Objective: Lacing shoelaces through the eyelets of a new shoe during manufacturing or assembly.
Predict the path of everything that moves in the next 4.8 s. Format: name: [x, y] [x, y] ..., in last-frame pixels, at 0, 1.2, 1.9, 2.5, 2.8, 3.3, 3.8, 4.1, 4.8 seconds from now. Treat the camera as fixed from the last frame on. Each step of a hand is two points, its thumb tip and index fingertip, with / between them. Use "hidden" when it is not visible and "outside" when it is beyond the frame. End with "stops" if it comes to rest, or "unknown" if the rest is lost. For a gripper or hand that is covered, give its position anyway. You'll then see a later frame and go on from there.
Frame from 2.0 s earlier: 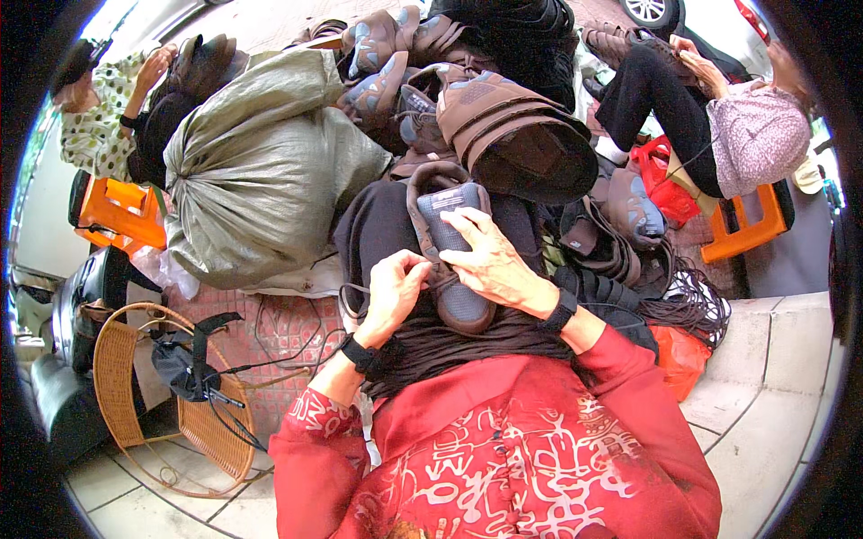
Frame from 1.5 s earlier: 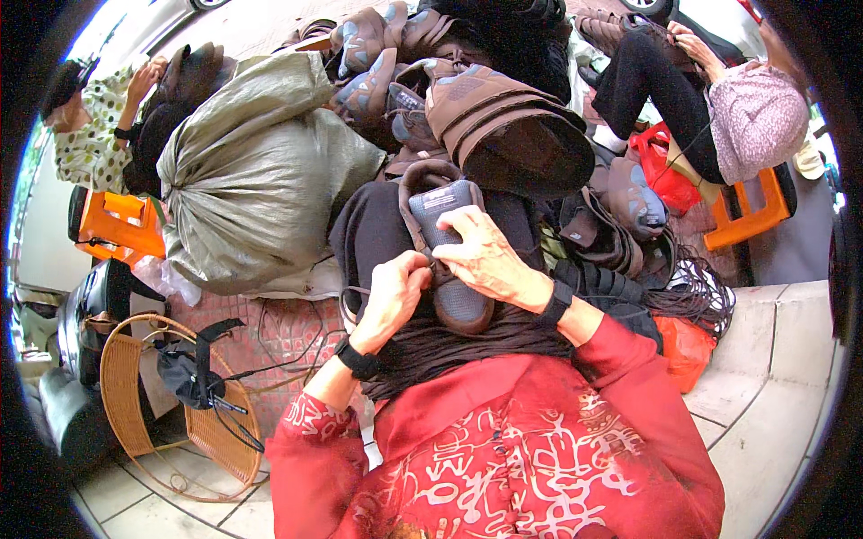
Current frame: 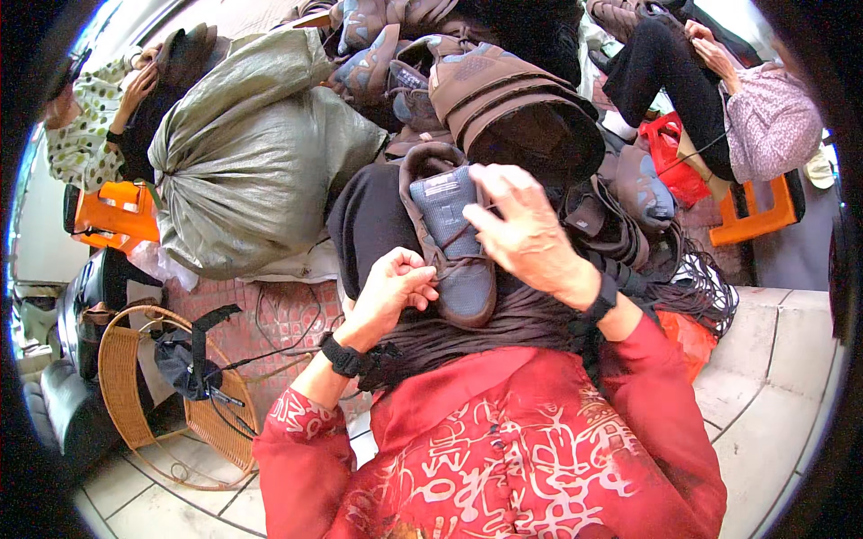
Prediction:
brown shoelace: [450, 259] [456, 256] [469, 248] [467, 248] [450, 250] [461, 251] [452, 249] [450, 250] [463, 249]
left hand: [431, 268]/[422, 265] [435, 255]/[416, 259] [450, 264]/[452, 255] [433, 245]/[434, 241] [267, 273]/[268, 264] [433, 251]/[428, 232] [290, 252]/[281, 250] [307, 261]/[300, 241] [445, 251]/[415, 248]
right hand: [491, 228]/[482, 207] [457, 236]/[469, 228] [492, 244]/[480, 224] [483, 245]/[489, 221] [484, 228]/[474, 209] [529, 296]/[534, 296] [496, 266]/[494, 248] [488, 234]/[486, 210] [483, 254]/[483, 221]

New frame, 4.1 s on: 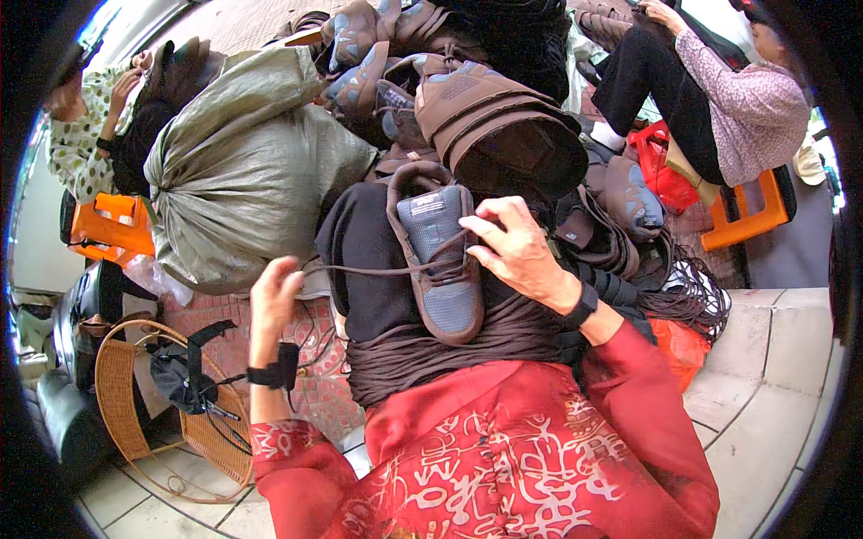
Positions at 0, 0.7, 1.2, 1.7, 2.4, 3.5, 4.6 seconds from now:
brown shoelace: [438, 265] [451, 265] [447, 263] [448, 262] [445, 264] [426, 268] [456, 255]
left hand: [299, 276]/[292, 257] [433, 267]/[404, 264] [229, 324]/[228, 316] [159, 328]/[157, 322] [402, 214]/[410, 205] [410, 264]/[409, 260] [435, 254]/[436, 248]
right hand: [474, 250]/[472, 226] [469, 269]/[469, 237] [637, 190]/[637, 189] [699, 196]/[698, 189] [479, 248]/[474, 246] [436, 267]/[438, 249] [517, 205]/[520, 201]

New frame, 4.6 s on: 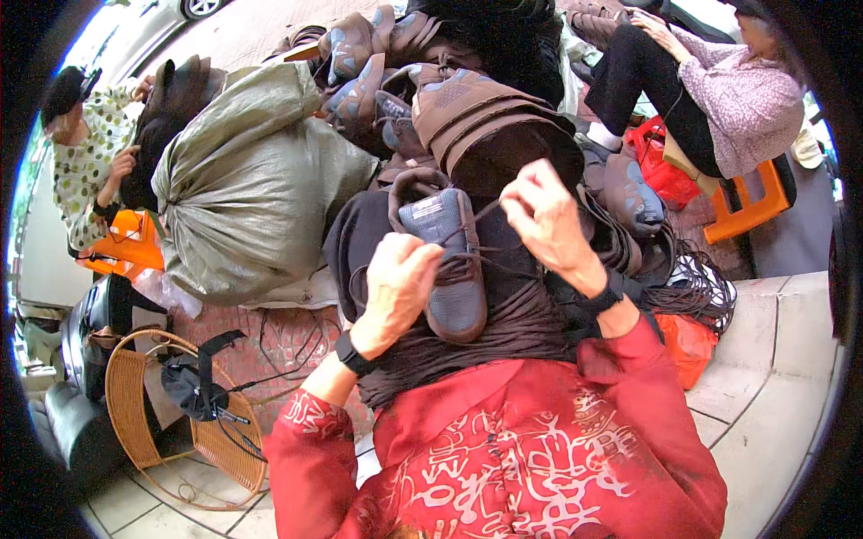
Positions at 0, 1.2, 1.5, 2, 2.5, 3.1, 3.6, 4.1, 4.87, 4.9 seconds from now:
brown shoelace: [454, 257] [445, 262] [444, 267] [439, 262] [437, 264] [436, 261] [443, 259] [443, 259] [446, 269] [446, 270]
left hand: [435, 258]/[435, 252] [327, 267]/[322, 235] [402, 260]/[395, 235] [330, 254]/[317, 250] [319, 259]/[305, 254] [245, 256]/[235, 257] [420, 312]/[421, 292] [419, 287]/[413, 270] [429, 272]/[418, 261] [429, 272]/[418, 260]
right hand: [510, 205]/[513, 201] [554, 190]/[566, 162] [510, 312]/[500, 263] [505, 255]/[501, 245] [499, 264]/[497, 249] [488, 261]/[485, 251] [500, 215]/[506, 215] [478, 254]/[480, 223] [455, 248]/[473, 242] [455, 249]/[472, 242]

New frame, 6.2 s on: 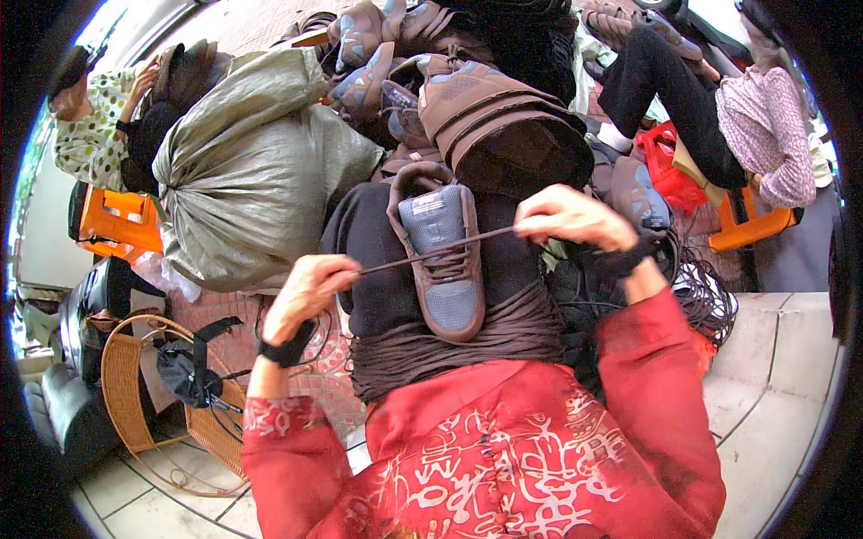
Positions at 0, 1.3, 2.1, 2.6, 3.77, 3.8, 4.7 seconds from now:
brown shoelace: [444, 257] [441, 257] [450, 257] [430, 269] [428, 237] [436, 240] [461, 258]
left hand: [354, 275]/[355, 273] [386, 205]/[393, 198] [429, 220]/[432, 213] [406, 255]/[409, 258] [390, 236]/[390, 230] [391, 234]/[392, 226] [459, 239]/[463, 225]
right hand: [520, 231]/[525, 241] [481, 234]/[478, 234] [487, 230]/[490, 223] [439, 258]/[433, 240] [437, 204]/[439, 180] [455, 196]/[458, 168] [478, 242]/[457, 201]

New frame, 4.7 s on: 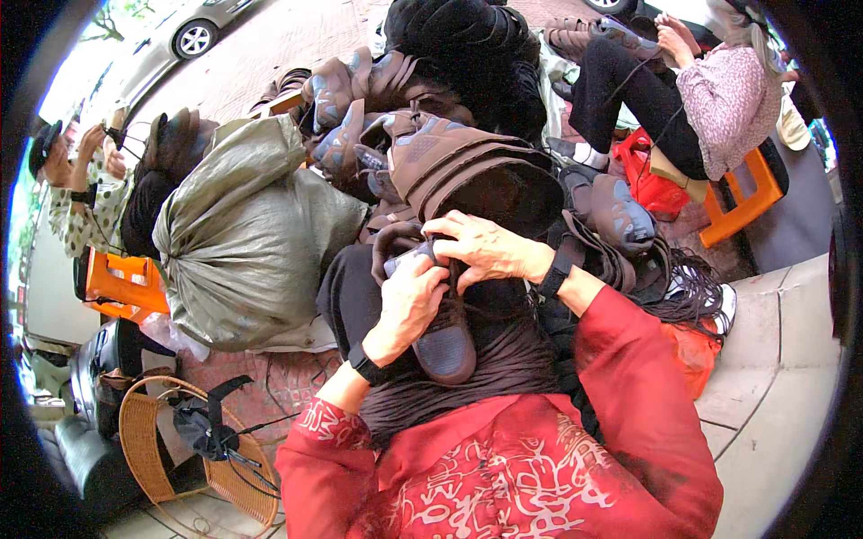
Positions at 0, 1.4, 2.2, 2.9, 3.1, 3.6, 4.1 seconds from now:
brown shoelace: [446, 305] [419, 327] [428, 316] [430, 313] [429, 312] [424, 320] [417, 327]
left hand: [443, 288]/[445, 274] [396, 267]/[393, 253] [428, 258]/[432, 247] [427, 252]/[432, 244] [425, 250]/[431, 245] [425, 249]/[431, 245] [404, 268]/[387, 224]
right hand: [462, 287]/[436, 252] [440, 356]/[443, 350] [437, 283]/[438, 279] [428, 279]/[428, 272] [435, 274]/[431, 268] [415, 284]/[417, 277] [422, 304]/[424, 295]

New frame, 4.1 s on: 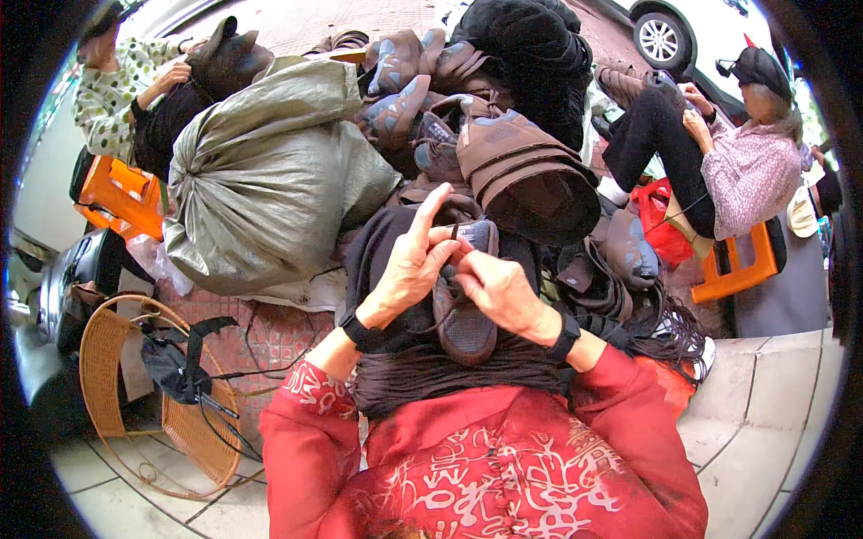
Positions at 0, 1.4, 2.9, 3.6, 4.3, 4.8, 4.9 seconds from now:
brown shoelace: [450, 302] [461, 293] [466, 285] [465, 276] [459, 292] stops
left hand: [453, 241]/[448, 194] [446, 268]/[445, 263] [443, 262]/[440, 245] [441, 272]/[436, 258] [441, 254]/[433, 258] [373, 267]/[370, 249] [385, 264]/[381, 239]
right hand: [459, 281]/[463, 272] [462, 279]/[471, 277] [483, 238]/[488, 235] [530, 228]/[535, 220] [466, 255]/[467, 238] [512, 278]/[515, 255] [503, 301]/[505, 277]

